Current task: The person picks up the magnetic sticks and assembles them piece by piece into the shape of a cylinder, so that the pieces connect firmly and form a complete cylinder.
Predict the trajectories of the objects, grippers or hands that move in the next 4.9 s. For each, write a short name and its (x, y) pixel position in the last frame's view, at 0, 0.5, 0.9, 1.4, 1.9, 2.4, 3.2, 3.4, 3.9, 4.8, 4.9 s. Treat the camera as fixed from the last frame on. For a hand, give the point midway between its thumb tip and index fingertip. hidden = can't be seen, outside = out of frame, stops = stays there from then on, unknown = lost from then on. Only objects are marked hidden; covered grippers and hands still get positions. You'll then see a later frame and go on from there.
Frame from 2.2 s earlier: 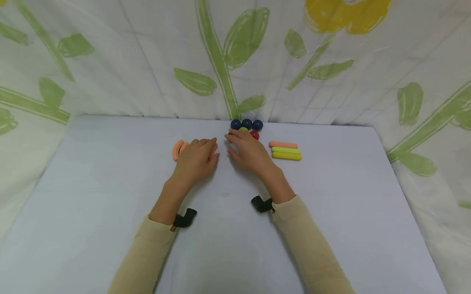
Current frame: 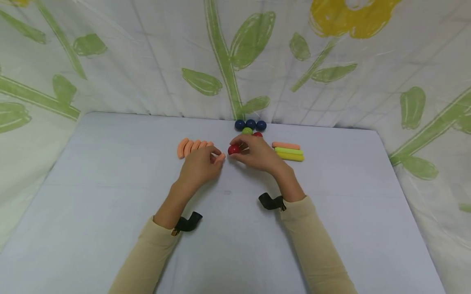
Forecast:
red magnetic ball: (258, 136) (258, 136) (258, 136) (258, 136) (257, 136) (257, 136) (258, 143) (258, 150) (251, 169) (235, 180) (235, 180)
curved peach magnetic stick: (220, 159) (221, 160) (223, 162) (222, 168) (223, 168) stops
right hand: (229, 152) (227, 154) (227, 154) (227, 155) (237, 143) (250, 137) (251, 142) (251, 150) (246, 172) (229, 183) (229, 183)

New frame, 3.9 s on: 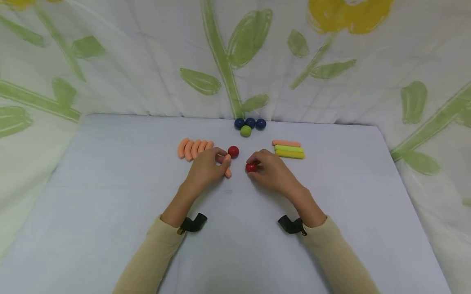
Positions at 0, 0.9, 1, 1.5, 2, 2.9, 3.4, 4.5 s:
red magnetic ball: (233, 152) (233, 152) (233, 152) (230, 152) (229, 152) (225, 160) (224, 165) (225, 172)
red magnetic ball: (251, 168) (235, 179) (235, 179) (239, 178) (244, 176) (249, 176) (252, 172) (255, 171)
curved peach magnetic stick: (227, 167) (226, 167) (226, 166) (228, 170) (233, 170) (234, 176) (235, 177) (241, 179)
curved peach magnetic stick: (209, 145) (209, 145) (209, 145) (209, 145) (209, 145) (209, 145) (210, 150) (221, 151)
left hand: (226, 158) (223, 155) (222, 156) (223, 156) (224, 154) (224, 155) (207, 146) (217, 154)
right hand: (246, 170) (230, 182) (230, 182) (233, 181) (237, 176) (241, 179) (246, 175) (250, 171)

